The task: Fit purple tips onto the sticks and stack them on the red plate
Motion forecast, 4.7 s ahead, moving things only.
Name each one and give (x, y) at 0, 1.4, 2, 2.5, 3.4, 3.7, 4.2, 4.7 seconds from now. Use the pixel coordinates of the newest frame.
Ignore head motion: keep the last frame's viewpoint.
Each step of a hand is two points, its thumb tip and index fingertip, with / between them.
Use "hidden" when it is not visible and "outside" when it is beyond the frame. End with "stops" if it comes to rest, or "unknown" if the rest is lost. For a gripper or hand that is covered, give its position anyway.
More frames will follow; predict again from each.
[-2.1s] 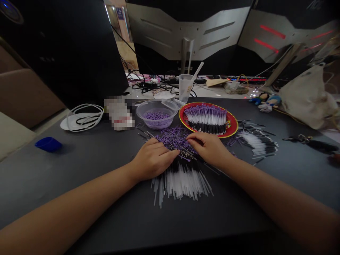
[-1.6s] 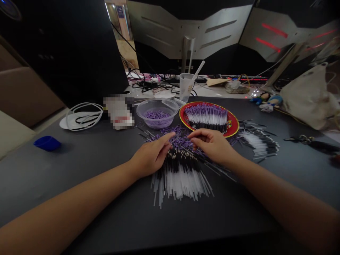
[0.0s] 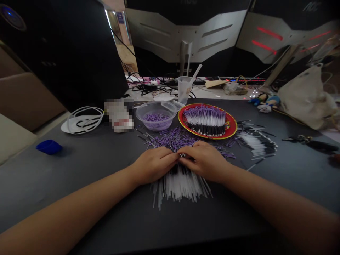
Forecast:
clear stick with black end: (178, 154) (200, 129) (223, 120) (221, 122) (229, 110) (241, 104) (225, 119) hidden
left hand: (175, 162)/(178, 158) (166, 148)/(166, 147) (164, 151)/(154, 160) (165, 150)/(155, 159) (165, 150)/(155, 159) (165, 150)/(155, 159) (166, 151)/(155, 160) (166, 161)/(153, 169)
right hand: (180, 160)/(177, 155) (200, 132)/(198, 130) (225, 118)/(223, 119) (219, 125)/(219, 126) (230, 114)/(226, 109) (238, 105)/(234, 104) (224, 117)/(225, 121) (204, 134)/(206, 138)

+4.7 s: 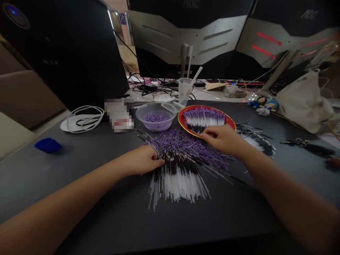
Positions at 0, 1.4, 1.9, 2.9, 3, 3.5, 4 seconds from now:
clear stick with black end: hidden (162, 147) (155, 140) (170, 152) (172, 151) (167, 149) (176, 145)
left hand: (165, 161)/(152, 169) (161, 137)/(158, 142) (158, 139)/(157, 137) (165, 157)/(174, 154) (166, 155)/(173, 152) (166, 152)/(169, 151) (166, 150)/(170, 147)
right hand: (203, 135)/(205, 140) (197, 156)/(199, 157) (201, 158)/(202, 160) (198, 154)/(198, 157) (199, 155)/(198, 158) (198, 156)/(198, 159) (194, 146)/(191, 146)

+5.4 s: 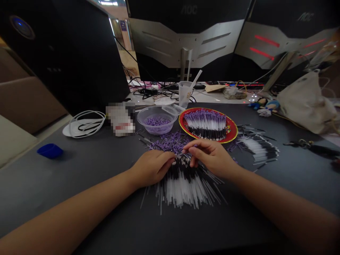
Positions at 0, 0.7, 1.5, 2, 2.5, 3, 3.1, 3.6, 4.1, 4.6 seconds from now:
clear stick with black end: (175, 157) (175, 157) (177, 161) (179, 160) (174, 143) (181, 155) (181, 161) (173, 153) (174, 154) (179, 148)
small purple tip: (184, 150) (184, 151) (183, 159) (187, 155) hidden hidden hidden hidden hidden (190, 146)
left hand: (172, 161)/(174, 158) (171, 162)/(174, 159) (176, 164)/(173, 164) (176, 164)/(173, 164) (169, 154)/(172, 149) (170, 156)/(173, 153) (170, 156)/(174, 153) (170, 154)/(174, 152) (171, 154)/(174, 153) (175, 159)/(179, 146)
right hand: (189, 148)/(185, 149) (189, 150)/(183, 153) (186, 161)/(182, 162) (184, 158)/(183, 160) (196, 147)/(195, 148) (193, 153)/(192, 154) (193, 151)/(193, 151) (191, 151)/(194, 150) (191, 151)/(195, 149) (194, 143)/(195, 141)

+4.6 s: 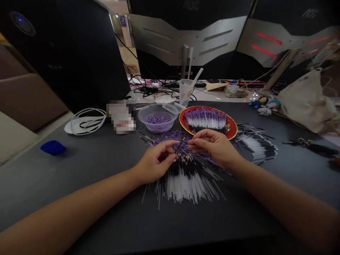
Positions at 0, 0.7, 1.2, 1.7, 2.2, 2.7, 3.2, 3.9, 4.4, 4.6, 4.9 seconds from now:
clear stick with black end: (180, 145) (176, 156) (174, 155) (181, 146) (176, 149) (209, 124) (220, 124) hidden hidden hidden hidden
small purple tip: (190, 143) (187, 148) (186, 148) (192, 142) (187, 155) hidden hidden hidden hidden hidden hidden
clear stick with black end: hidden hidden hidden hidden hidden hidden hidden (157, 183) (163, 174) (162, 172) (161, 158)
left hand: (175, 156)/(179, 144) (176, 160)/(182, 152) (175, 160)/(182, 150) (170, 149)/(172, 146) (166, 143)/(168, 140) (166, 144)/(168, 138) (168, 158)/(153, 163) (161, 176)/(155, 177) (171, 167)/(161, 167) (171, 166)/(160, 167) (169, 151)/(161, 155)
right hand: (194, 140)/(195, 138) (192, 142)/(193, 141) (190, 146)/(191, 145) (193, 142)/(191, 141) (188, 159)/(184, 156) (209, 127)/(207, 123) (221, 121)/(220, 123) (192, 146)/(188, 142) (189, 149)/(188, 149) (189, 149)/(187, 149) (192, 145)/(186, 141)

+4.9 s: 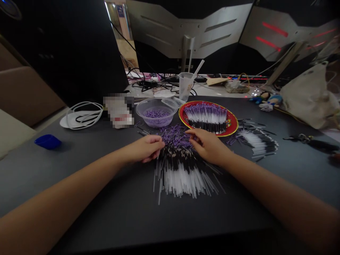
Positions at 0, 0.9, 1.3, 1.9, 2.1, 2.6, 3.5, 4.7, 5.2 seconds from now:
clear stick with black end: (159, 153) (169, 149) (174, 148) (175, 151) (176, 154) (174, 149) (171, 148) (175, 146) (177, 146)
small purple tip: hidden (187, 143) (187, 141) (182, 149) (182, 152) (185, 148) hidden (195, 130) (186, 142)
left hand: (168, 145)/(159, 150) (171, 151)/(179, 146) (172, 153)/(180, 145) (173, 155)/(174, 154) (174, 158)/(172, 158) (173, 151)/(172, 150) (170, 149)/(174, 147) (173, 152)/(179, 144) (173, 154)/(179, 140)
right hand: (191, 140)/(185, 136) (189, 141)/(192, 139) (190, 140)/(193, 138) (186, 150)/(183, 150) (187, 152)/(182, 154) (187, 148)/(184, 147) (198, 142)/(197, 143) (200, 127)/(201, 126) (188, 143)/(186, 138)

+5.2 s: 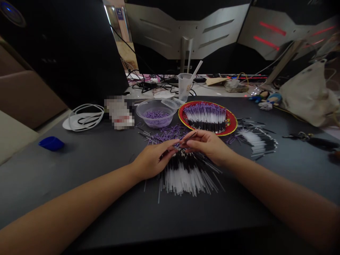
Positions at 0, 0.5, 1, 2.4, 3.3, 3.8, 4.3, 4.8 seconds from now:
clear stick with black end: (176, 146) (177, 135) (176, 147) (220, 118) hidden hidden hidden hidden
small purple tip: (185, 142) (193, 133) (179, 147) (220, 111) hidden hidden hidden hidden
clear stick with black end: hidden (146, 177) (146, 177) (146, 177) (145, 176) (155, 160) (153, 167) (148, 169)
left hand: (173, 153)/(179, 140) (164, 138)/(165, 136) (171, 148)/(175, 144) (149, 136)/(147, 142) (154, 159)/(150, 160) (155, 160)/(151, 162) (155, 156)/(156, 155) (153, 158)/(150, 159)
right hand: (187, 142)/(185, 138) (194, 133)/(194, 133) (184, 156)/(174, 149) (220, 116)/(217, 116) (193, 142)/(189, 141) (193, 145)/(190, 145) (193, 147)/(191, 147) (195, 146)/(193, 145)

